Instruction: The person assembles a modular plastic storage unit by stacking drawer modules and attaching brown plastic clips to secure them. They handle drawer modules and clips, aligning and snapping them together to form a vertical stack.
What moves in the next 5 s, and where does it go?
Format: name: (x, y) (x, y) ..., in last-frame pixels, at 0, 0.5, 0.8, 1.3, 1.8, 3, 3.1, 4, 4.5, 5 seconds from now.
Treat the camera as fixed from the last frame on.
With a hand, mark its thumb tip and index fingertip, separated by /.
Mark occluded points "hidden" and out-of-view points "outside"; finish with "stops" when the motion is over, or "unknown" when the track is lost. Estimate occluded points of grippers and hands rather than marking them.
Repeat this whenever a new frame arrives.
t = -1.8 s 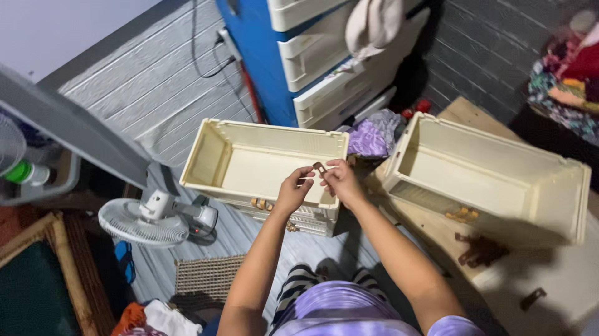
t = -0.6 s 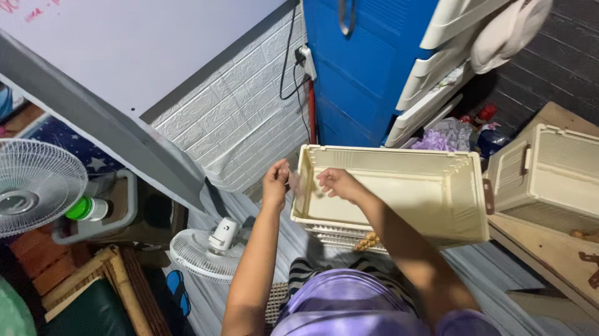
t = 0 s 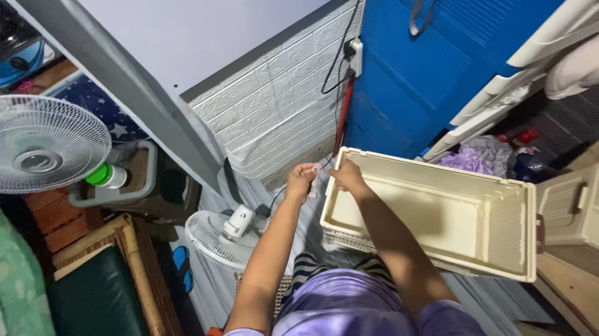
left hand: (315, 172)/(314, 165) (319, 174)/(320, 168) (319, 177)/(321, 171) (321, 176)/(322, 170) (322, 180)/(324, 171) (317, 194)/(320, 168) (315, 193)/(320, 167) (316, 196)/(321, 168) (318, 197)/(321, 170) (322, 181)/(310, 161)
right hand: (330, 170)/(336, 170) (328, 169)/(330, 175) (330, 169)/(331, 173) (330, 168)/(332, 174) (330, 167)/(332, 172) (327, 180)/(321, 166) (326, 179)/(324, 167) (326, 179)/(329, 168) (326, 179)/(328, 166) (325, 177)/(329, 173)

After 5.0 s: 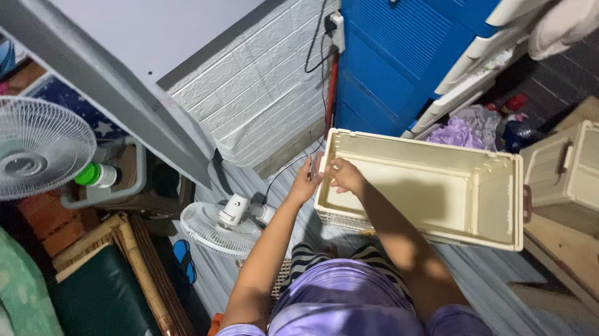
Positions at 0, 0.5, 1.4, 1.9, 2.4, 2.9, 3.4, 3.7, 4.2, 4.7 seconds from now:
cream plastic drawer module: (420, 189) (424, 194) (564, 196) outside outside outside outside outside outside outside
cream plastic drawer module: (563, 173) (563, 173) (563, 173) (563, 173) outside outside outside outside outside outside
left hand: (322, 174)/(308, 154) (322, 190)/(318, 164) (429, 185)/(435, 153) (520, 159)/(548, 116) (554, 157)/(563, 131) outside outside outside outside outside
right hand: (326, 169)/(329, 164) (474, 186)/(480, 172) outside outside outside outside outside outside outside outside

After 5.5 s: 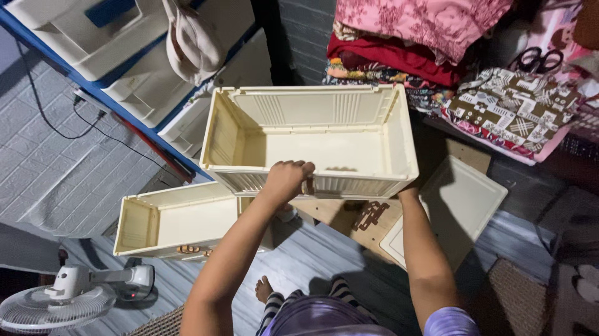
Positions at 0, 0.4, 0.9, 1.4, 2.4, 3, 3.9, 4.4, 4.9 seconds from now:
cream plastic drawer module: (309, 142) (303, 136) (309, 140) (309, 140) (309, 140) (309, 140) (309, 140) (309, 140) (304, 155)
cream plastic drawer module: hidden hidden hidden (402, 180) (402, 180) (402, 180) (402, 180) (402, 180) (365, 198)
bunch of brown plastic clips: (372, 215) (372, 215) (372, 215) (388, 217) (392, 206) (434, 228) (441, 258) stops
left hand: (302, 177)/(306, 172) (303, 174)/(310, 156) (330, 200)/(339, 183) (379, 235)/(383, 215) (387, 222)/(386, 214) (428, 245)/(429, 227) (352, 227)/(342, 208) (410, 233)/(410, 219) (396, 199)/(392, 178)
right hand: (400, 159)/(402, 151) (386, 191)/(390, 186) (399, 231)/(398, 221) (396, 229)/(400, 221) (388, 213)/(389, 209) (429, 231)/(432, 229) (397, 212)/(396, 204) (414, 201)/(414, 198) (398, 196)/(394, 183)

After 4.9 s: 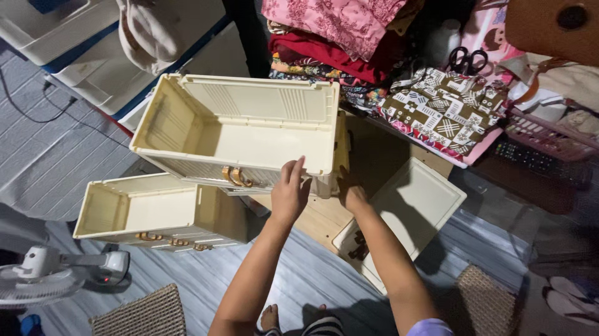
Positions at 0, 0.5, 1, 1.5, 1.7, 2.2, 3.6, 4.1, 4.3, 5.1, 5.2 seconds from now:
cream plastic drawer module: (299, 182) (278, 188) (261, 198) (261, 199) (259, 201) (256, 203) (262, 235) (242, 235) stops
left hand: (309, 181)/(303, 158) (290, 183)/(288, 174) (281, 192)/(279, 183) (295, 197)/(296, 189) (296, 198)/(296, 191) (298, 198)/(298, 190) (254, 209)/(258, 202) (257, 217)/(258, 200) (283, 216)/(283, 197) (288, 211)/(294, 191) (287, 210)/(294, 191)
right hand: (341, 183)/(339, 169) (317, 216)/(318, 205) (315, 224)/(321, 210) (319, 222)/(324, 215) (321, 217)/(328, 203) (318, 218)/(323, 201) (338, 202)/(341, 193) (333, 201)/(335, 191) (322, 193)/(323, 184) (317, 174)/(322, 181) (319, 177)/(323, 182)

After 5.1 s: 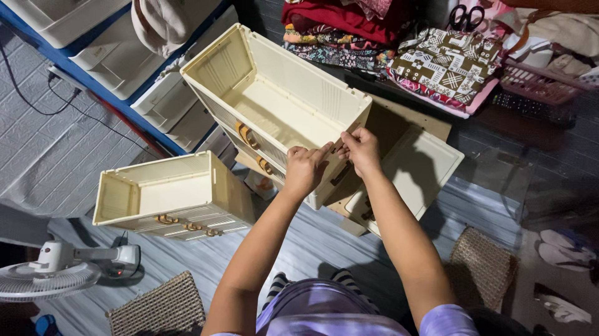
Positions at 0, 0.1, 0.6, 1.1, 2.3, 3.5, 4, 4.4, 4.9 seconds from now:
cream plastic drawer module: (275, 105) (275, 105) (275, 105) (275, 105) (271, 107) (246, 93) (253, 94) stops
cream plastic drawer module: (295, 175) (295, 175) (295, 175) (295, 175) (300, 193) (252, 182) (271, 177) stops
brown plastic clip: (343, 141) (345, 140) (342, 145) (347, 136) (334, 145) (268, 146) stops
brown plastic clip: (341, 174) (341, 174) (341, 174) (341, 174) (341, 174) (341, 174) (341, 174) (289, 184) (291, 183)
left hand: (325, 164)/(332, 143) (324, 164)/(331, 143) (326, 167)/(333, 145) (313, 198)/(309, 182) (275, 146)/(246, 121) (234, 156)/(232, 138) (275, 202)/(269, 188) (285, 212)/(290, 189) (279, 198)/(284, 180)
right hand: (343, 133)/(348, 139) (346, 136)/(349, 140) (341, 139)/(348, 144) (355, 179)/(359, 183) (339, 149)/(340, 130) (283, 155)/(291, 134) (301, 182)/(311, 174) (298, 175)/(301, 176) (301, 175)/(299, 176)

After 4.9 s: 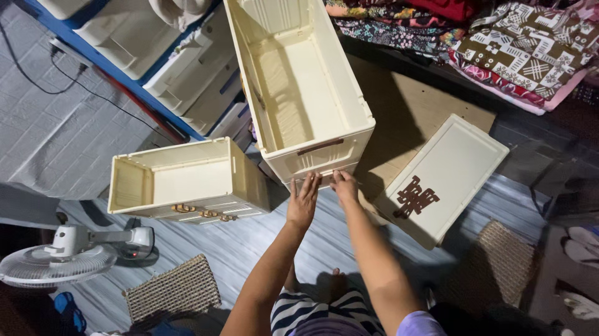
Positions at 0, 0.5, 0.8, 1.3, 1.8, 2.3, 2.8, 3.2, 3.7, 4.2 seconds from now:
brown plastic clip: (325, 179) (326, 181) (327, 180) (330, 179) (332, 180) (333, 182) (338, 178) (321, 185) (311, 191) (326, 190)
left hand: (312, 198)/(319, 178) (313, 202)/(318, 181) (315, 202)/(318, 181) (323, 197)/(327, 177) (342, 160)/(358, 139) (333, 165)/(353, 130) (330, 151)/(351, 127) (280, 170)/(278, 145) (270, 178)/(266, 155) (307, 190)/(310, 188)
right hand: (334, 169)/(331, 170) (337, 171)/(334, 171) (338, 169)/(334, 169) (335, 168)/(331, 166) (333, 167)/(330, 166) (336, 170)/(334, 175) (337, 170)/(335, 174) (324, 172)/(325, 169) (304, 185)/(305, 179) (330, 191)/(323, 178)

